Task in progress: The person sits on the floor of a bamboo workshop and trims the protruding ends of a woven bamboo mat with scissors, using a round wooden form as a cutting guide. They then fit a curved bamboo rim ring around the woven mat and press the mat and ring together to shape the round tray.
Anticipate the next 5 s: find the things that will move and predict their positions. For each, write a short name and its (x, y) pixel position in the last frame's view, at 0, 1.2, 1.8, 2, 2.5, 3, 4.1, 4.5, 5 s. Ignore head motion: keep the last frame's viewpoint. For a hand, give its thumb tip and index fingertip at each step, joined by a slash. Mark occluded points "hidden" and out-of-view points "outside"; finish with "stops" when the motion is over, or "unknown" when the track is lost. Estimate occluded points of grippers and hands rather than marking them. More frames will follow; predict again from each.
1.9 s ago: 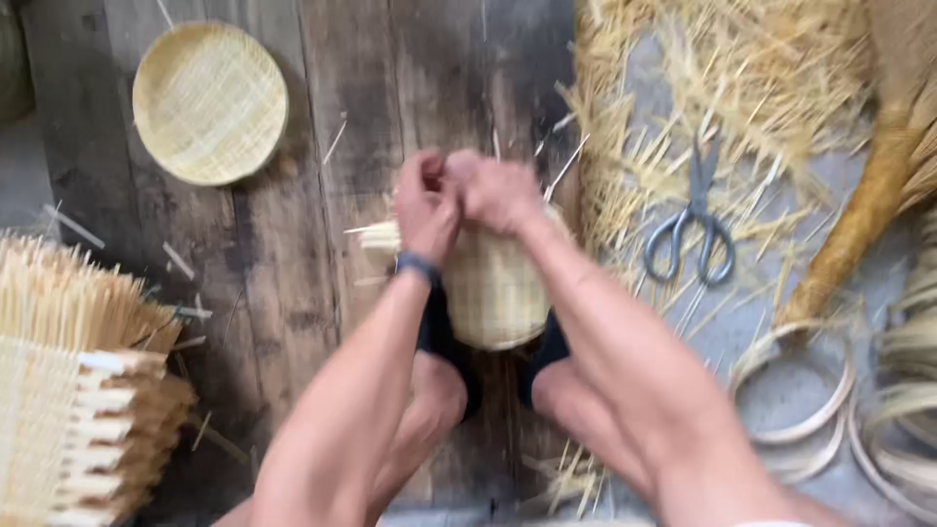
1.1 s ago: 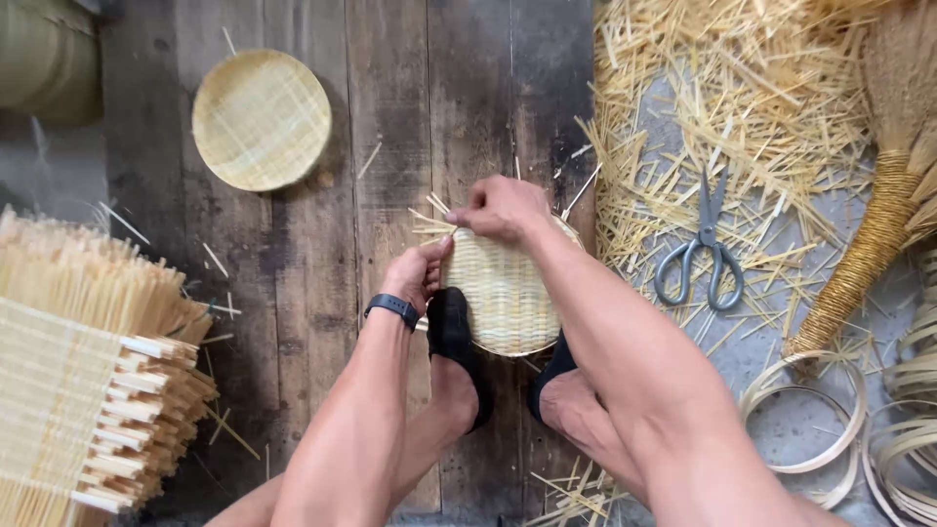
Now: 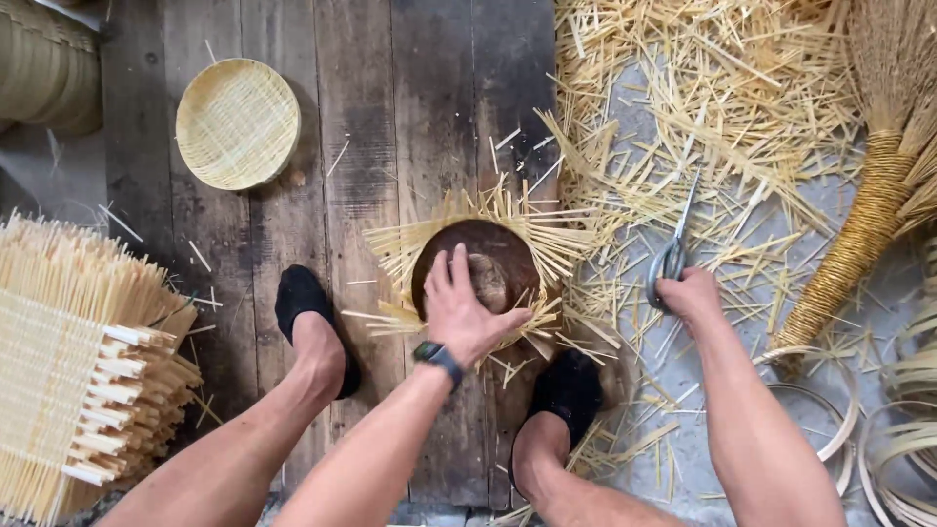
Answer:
large metal scissors: (676, 246) (587, 271) (606, 294) (600, 273) (600, 252) (607, 253) (578, 249) (582, 252) (676, 239)
round dark wooden form with knob: (476, 274) (482, 272) (510, 272) (515, 274) (517, 275) (514, 276) (505, 287) (499, 286) (494, 287)
round woven bamboo tray: (476, 277) (482, 277) (507, 276) (511, 276) (514, 278) (511, 278) (505, 289) (499, 288) (494, 287)
left hand: (507, 296)/(467, 244) (498, 309)/(499, 248) (533, 305)/(512, 242) (534, 304)/(523, 241) (514, 319)/(540, 266) (521, 316)/(519, 246) (519, 319)/(492, 241) (496, 324)/(505, 244) (513, 328)/(511, 254)
right hand: (657, 289)/(672, 293) (570, 307)/(589, 317) (627, 317)/(641, 308) (604, 299)/(640, 283) (621, 276)/(637, 263) (627, 273)/(642, 265) (602, 280)/(617, 242) (616, 275)/(629, 244) (642, 291)/(652, 302)

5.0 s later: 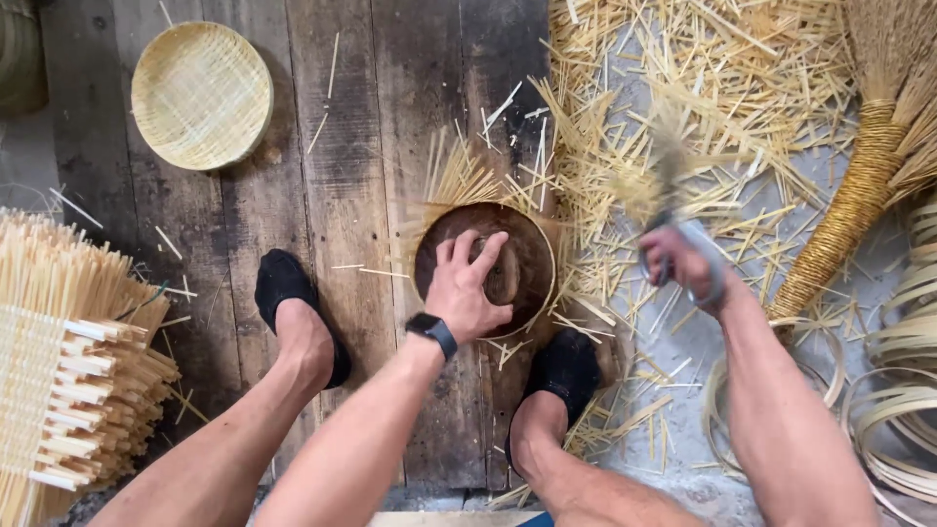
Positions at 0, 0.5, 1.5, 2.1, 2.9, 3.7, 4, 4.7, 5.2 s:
large metal scissors: (669, 212) (587, 245) (576, 274) (593, 253) (581, 242) (602, 235) (680, 203) (678, 215) (678, 215)
round dark wooden form with knob: (483, 269) (478, 280) (489, 283) (485, 276) (485, 273) (488, 275) (492, 277) (495, 288) (493, 285)
round woven bamboo tray: (483, 269) (478, 278) (488, 284) (485, 276) (485, 273) (489, 275) (492, 277) (496, 288) (493, 285)
left hand: (503, 311)/(499, 234) (522, 301)/(492, 238) (529, 306)/(485, 247) (506, 317)/(502, 247) (504, 317)/(516, 251) (496, 325)/(515, 252) (495, 214)/(481, 195) (516, 205)/(500, 203) (433, 272)/(426, 274)
right hand: (632, 266)/(641, 277) (581, 283)/(596, 285) (598, 302)/(613, 281) (619, 271)/(626, 262) (611, 256)/(622, 245) (624, 252)/(638, 256) (648, 264)/(695, 241) (552, 281)/(563, 276) (554, 293)/(558, 292)

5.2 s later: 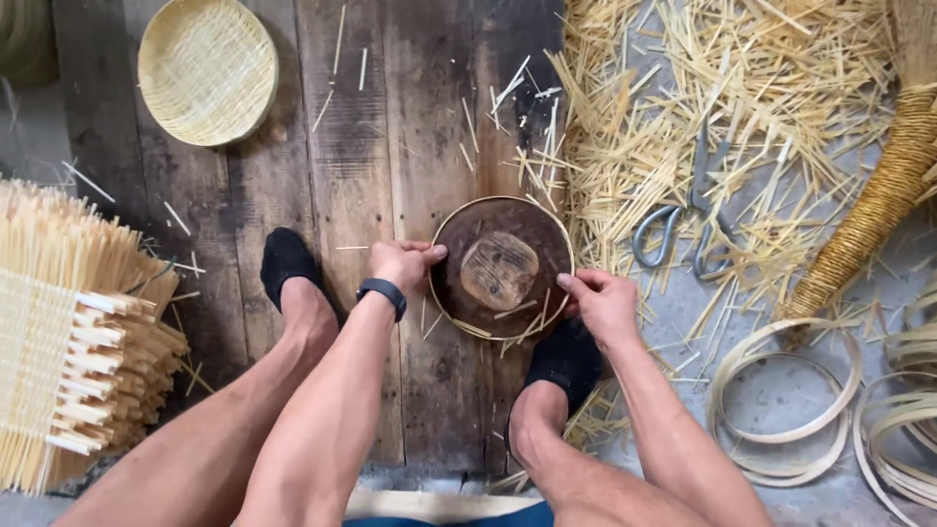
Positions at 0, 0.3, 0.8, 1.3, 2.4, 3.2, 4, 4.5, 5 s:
round dark wooden form with knob: (501, 268) (504, 241) (495, 244) (585, 285) (661, 293) (529, 248) (505, 225) (505, 222) hidden
round woven bamboo tray: (501, 268) (505, 245) (475, 212) (466, 253) (225, 75) (241, 58) stops
woven bamboo mat: (32, 351) (32, 351) (32, 351) (32, 351) (32, 351) (32, 351) (19, 336) (97, 290) (481, 214)
left hand: (441, 253)/(433, 255) (449, 270)/(462, 276) (438, 276)/(440, 247) (389, 214)/(406, 235) (243, 158)/(248, 134) (468, 214)/(487, 223) (134, 305)/(156, 295) (83, 179)/(88, 169) (542, 359)/(563, 342)
right hand: (562, 278)/(566, 277) (556, 294)/(546, 292) (540, 288)/(578, 237) (650, 304)/(624, 251) (700, 307)/(703, 268) (594, 233)/(552, 205) (545, 263)/(533, 262) (546, 256)/(543, 254) (576, 253)/(574, 239)

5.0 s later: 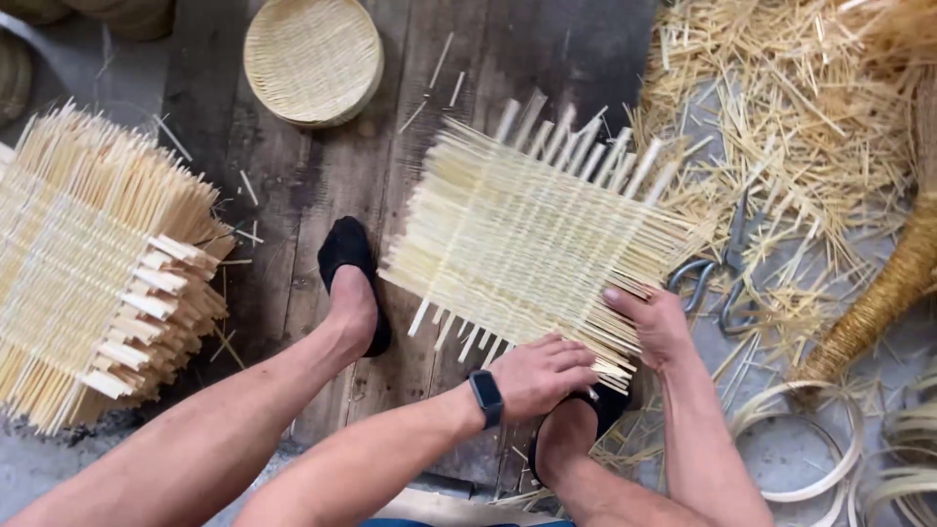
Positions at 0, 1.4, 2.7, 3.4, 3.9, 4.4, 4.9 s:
bamboo rim ring: hidden hidden (594, 247) (562, 221) (542, 254) stops
left hand: (568, 388)/(592, 375) (520, 331)/(554, 274) (489, 172)/(502, 195) (453, 179)/(464, 200) (466, 231)/(465, 219) (471, 240)/(464, 233) (474, 241)/(469, 237)
right hand: (610, 294)/(607, 281) (685, 315)/(710, 309) (724, 209)/(690, 252) (684, 244)/(646, 269) (615, 258)/(626, 255) (616, 265)/(628, 254) (620, 268)/(630, 259)

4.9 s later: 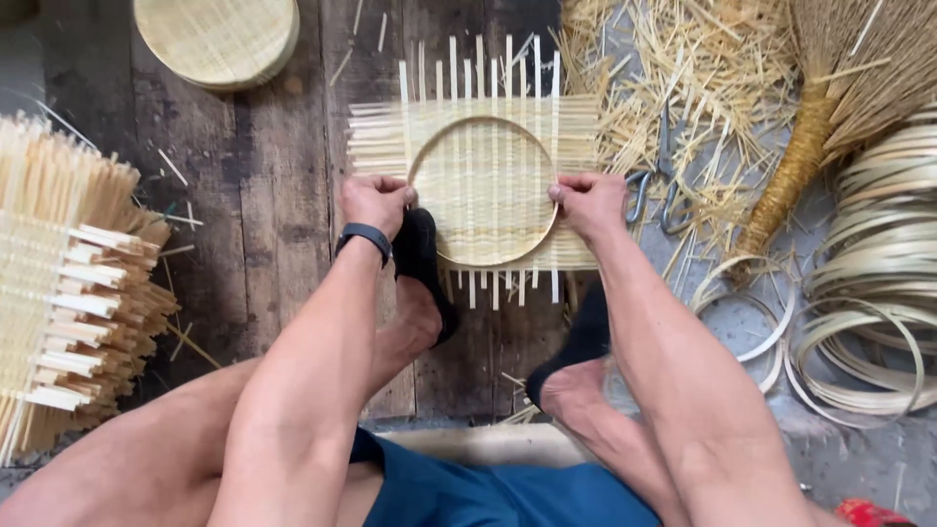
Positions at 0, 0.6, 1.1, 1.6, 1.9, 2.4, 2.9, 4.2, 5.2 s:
large metal scissors: (663, 167) (663, 167) (663, 167) (663, 167) (663, 167) (663, 167) (663, 167) (641, 180) (572, 188)
woven bamboo mat: (482, 181) (487, 173) (482, 187) (477, 203) (478, 207) (485, 190) (472, 197) (478, 180) (478, 189)
bamboo rim ring: (482, 192) (492, 186) (482, 200) (477, 208) (478, 211) (484, 195) (471, 199) (478, 181) (479, 190)
left hand: (410, 191)/(405, 188) (465, 131)/(458, 107) (477, 129)/(478, 130) (447, 114)/(444, 141) (437, 129)/(432, 159) (462, 138)/(441, 153) (458, 254)/(464, 230) (504, 212)/(484, 150) (499, 222)/(489, 149)
right hand: (553, 196)/(560, 187) (444, 264)/(455, 182) (472, 182)/(472, 139) (504, 125)/(497, 133) (491, 155)/(504, 124) (444, 252)/(436, 205) (617, 260)/(617, 254) (604, 211)/(600, 220) (583, 215)/(592, 212)

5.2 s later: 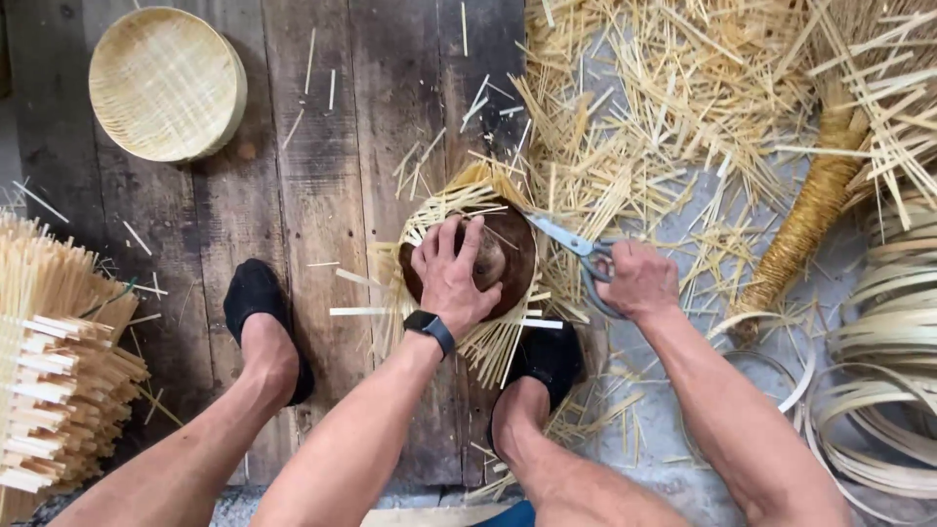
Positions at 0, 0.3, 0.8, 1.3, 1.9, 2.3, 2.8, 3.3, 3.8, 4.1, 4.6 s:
large metal scissors: (583, 246) (582, 246) (581, 243) (581, 244) (546, 219) (543, 226) (538, 223) (543, 227) stops
left hand: (496, 293)/(477, 222) (488, 303)/(493, 231) (511, 293)/(431, 233) (503, 293)/(432, 230) (498, 295)/(470, 228) (475, 313)/(490, 247) (483, 311)/(471, 228) (486, 311)/(481, 232) (480, 306)/(478, 222) (478, 307)/(491, 233) (472, 321)/(502, 261)
right hand: (601, 271)/(612, 266) (606, 261)/(615, 252) (607, 260)/(617, 249) (601, 250)/(611, 243) (596, 223)/(596, 214) (593, 226)/(593, 227) (588, 252)/(588, 228) (597, 253)/(598, 239) (588, 250)/(596, 238) (582, 236)/(589, 224) (621, 214)/(609, 208)

